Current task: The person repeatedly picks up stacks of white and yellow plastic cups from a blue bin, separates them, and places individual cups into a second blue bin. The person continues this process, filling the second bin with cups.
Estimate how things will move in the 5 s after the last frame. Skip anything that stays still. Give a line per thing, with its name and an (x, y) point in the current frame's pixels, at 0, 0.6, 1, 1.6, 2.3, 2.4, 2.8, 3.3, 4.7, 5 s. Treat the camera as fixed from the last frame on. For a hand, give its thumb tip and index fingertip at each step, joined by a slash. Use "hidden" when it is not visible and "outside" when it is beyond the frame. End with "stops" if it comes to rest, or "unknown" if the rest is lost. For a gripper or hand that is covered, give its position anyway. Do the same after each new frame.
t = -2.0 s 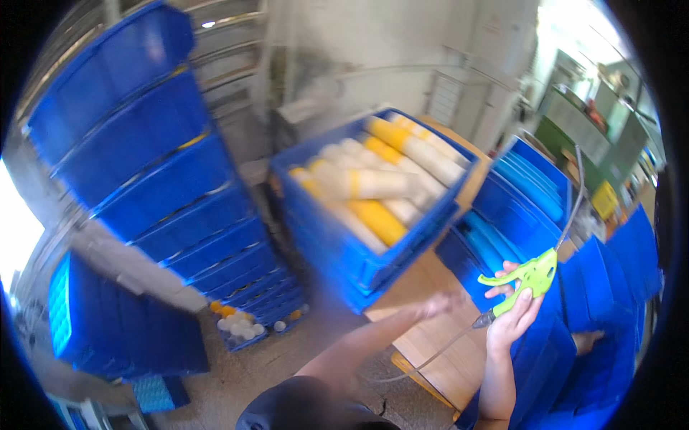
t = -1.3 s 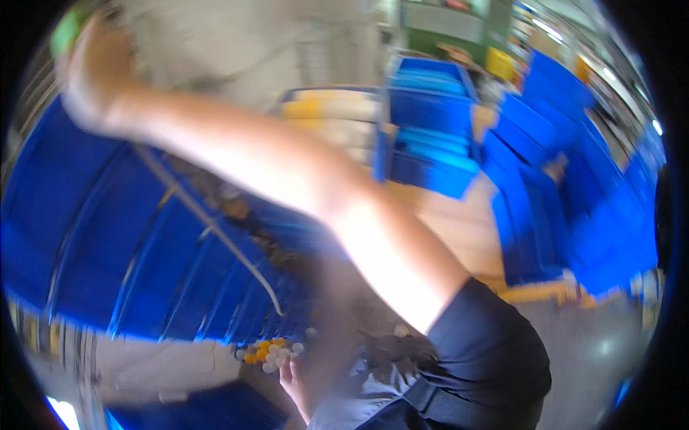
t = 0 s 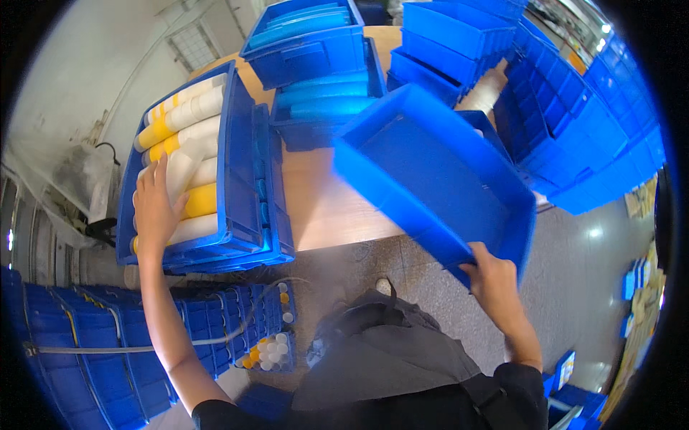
shallow blue bin: (436, 181) (362, 197) stops
short stack of white and yellow cups: (178, 172) (309, 253) (332, 195) (336, 179) (338, 189) (340, 185) (331, 163) hidden hidden hidden
yellow plastic cup: hidden (444, 132) (444, 132) (444, 132) (440, 136) (446, 136) (407, 155) (382, 167) stops
white plastic cup: hidden (478, 144) (478, 144) (478, 144) (478, 144) (478, 144) (478, 144) (478, 142) (359, 164) (359, 164)
stack of white and yellow cups: (181, 118) (181, 118) (181, 118) (181, 118) (181, 118) (181, 118) (181, 118) (181, 118) (180, 235) (325, 269)
left hand: (176, 190)/(164, 152) (309, 271)/(307, 245) (310, 216)/(317, 189) (317, 186)/(323, 176) (323, 184)/(324, 180) (329, 184)/(328, 183) (329, 174)/(331, 178) (373, 176)/(375, 180) (187, 191)/(195, 168) (299, 247)/(294, 233)
right hand: (466, 265)/(472, 252) (314, 236)/(321, 223) (350, 179)/(329, 183) (341, 166)/(327, 171) (446, 141)/(439, 132) (441, 144)/(435, 134) (404, 176)/(408, 143) (471, 148)/(486, 137) (315, 202)/(292, 206) (337, 196)/(318, 202)

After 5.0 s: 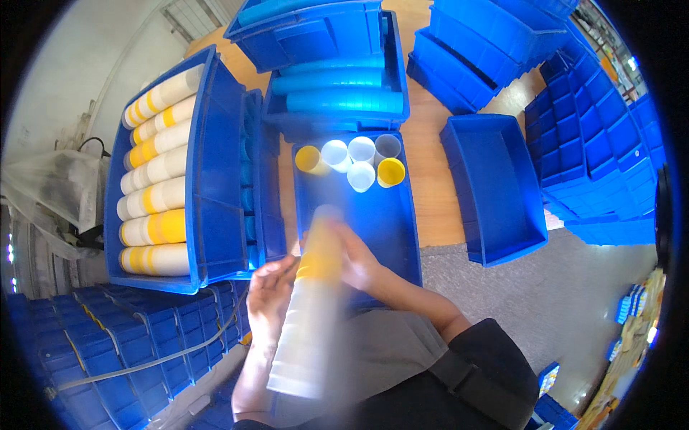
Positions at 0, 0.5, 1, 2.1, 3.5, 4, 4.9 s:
stack of white and yellow cups: (310, 301) (309, 296) (308, 287) (318, 270) (329, 272) (324, 269) hidden
striped stack of white and yellow cups: (164, 96) (164, 96) (164, 96) (164, 96) (164, 96) (164, 96) (136, 97)
left hand: (281, 283)/(277, 264) (290, 245)/(326, 248) (292, 253)/(324, 263) (306, 259)/(330, 270) (299, 281)/(305, 267) (309, 264)/(316, 256) (278, 301)/(277, 291)
right hand: (329, 223)/(308, 228) (342, 193)/(322, 204) (333, 212)/(313, 227) (329, 231)/(318, 241) (371, 233)/(356, 232) (378, 250)/(362, 257) (163, 106)/(167, 75)

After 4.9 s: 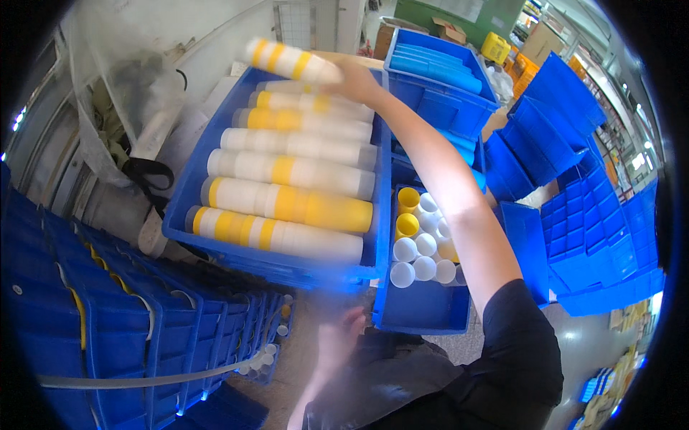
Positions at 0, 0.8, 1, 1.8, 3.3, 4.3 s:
striped stack of white and yellow cups: (293, 62) (392, 356) (405, 370) (384, 361) (414, 350) (410, 332)
left hand: (362, 318)/(359, 309) (407, 343)/(408, 348) (419, 354)/(411, 354) (389, 352)/(398, 355) (404, 364)/(393, 343) (386, 330)/(403, 317)
right hand: (321, 90)/(332, 66) (418, 326)/(407, 321) (447, 301)/(429, 301) (410, 313)/(387, 320) (446, 332)/(460, 307) (427, 345)/(440, 311)

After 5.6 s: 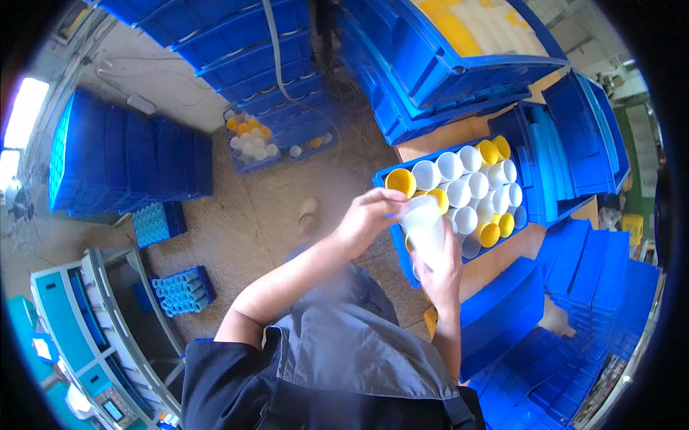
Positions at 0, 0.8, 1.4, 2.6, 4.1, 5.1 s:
shallow blue bin: (454, 204) (270, 229) (228, 146) (247, 138) stops
shallow blue bin: (501, 314) (501, 314) hidden (475, 297) (454, 200) (454, 200)
striped stack of white and yellow cups: (425, 229) (352, 185) (316, 173) (384, 195) hidden hidden
stack of white and yellow cups: hidden hidden hidden hidden (512, 3) (454, 185)
left hand: (396, 208)/(400, 202) (214, 241)/(213, 244) (223, 176)/(230, 183) (371, 181)/(377, 174) (444, 215)/(446, 209) (466, 157)/(471, 202)
right hand: (418, 252)/(445, 219) (347, 212)/(365, 170) (313, 198)/(323, 157) (437, 277)/(448, 278) (519, 39)/(526, 39) (461, 197)/(487, 178)

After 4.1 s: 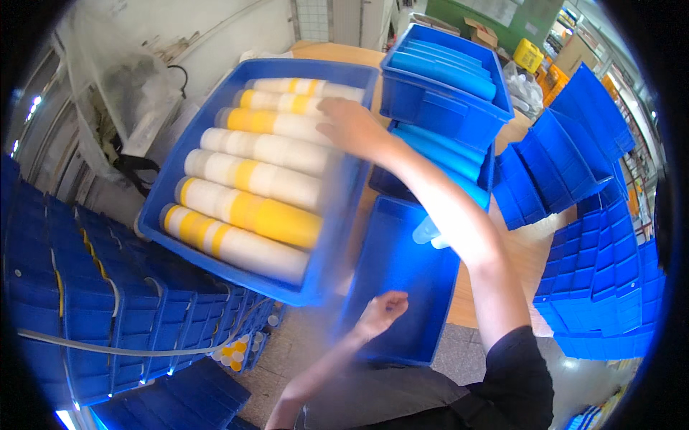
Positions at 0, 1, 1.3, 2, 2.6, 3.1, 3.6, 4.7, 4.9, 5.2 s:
stack of white and yellow cups: (278, 124) (386, 326) (367, 305) (379, 299) (384, 300) (378, 302) (396, 302) hidden hidden hidden
striped stack of white and yellow cups: (234, 243) (234, 243) (234, 243) (234, 243) (234, 243) (234, 243) (234, 243) (234, 243) (212, 226) (203, 195)
left hand: (406, 307)/(404, 297) (379, 281)/(412, 304) (375, 281)/(392, 286) (380, 270)/(399, 286) (381, 277)/(397, 291) (366, 288)/(385, 298) (391, 297)/(403, 310) (373, 291)/(383, 292) (348, 312)/(359, 307) (342, 318)/(353, 308)
right hand: (318, 126)/(323, 110) (403, 304)/(407, 275) (403, 263)/(385, 260) (408, 253)/(387, 258) (410, 261)/(386, 270) (389, 272)/(373, 263) (406, 293)/(399, 281) (285, 247)/(275, 219) (257, 254)/(256, 218) (283, 270)/(277, 168)

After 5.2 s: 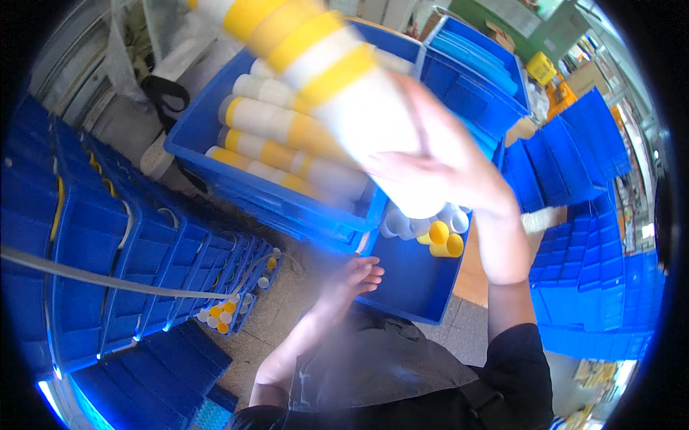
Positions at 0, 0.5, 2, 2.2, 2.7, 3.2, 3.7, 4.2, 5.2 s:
striped stack of white and yellow cups: (328, 81) (384, 295) (365, 325) (367, 324) (378, 314) (390, 319) (383, 320) (383, 304) (359, 304)
left hand: (368, 267)/(375, 260) (401, 275)/(408, 289) (367, 297)/(374, 314) (364, 302)/(374, 321) (382, 293)/(388, 305) (390, 307)/(387, 317) (375, 303)/(382, 317) (350, 318)/(356, 293) (346, 299)/(345, 288)
right hand: (376, 178)/(373, 89) (436, 275)/(449, 258) (402, 265)/(373, 271) (397, 296)/(425, 276) (447, 283)/(429, 275) (423, 290)/(402, 290) (407, 288)/(388, 288) (400, 299)/(388, 283) (440, 317)/(460, 292)

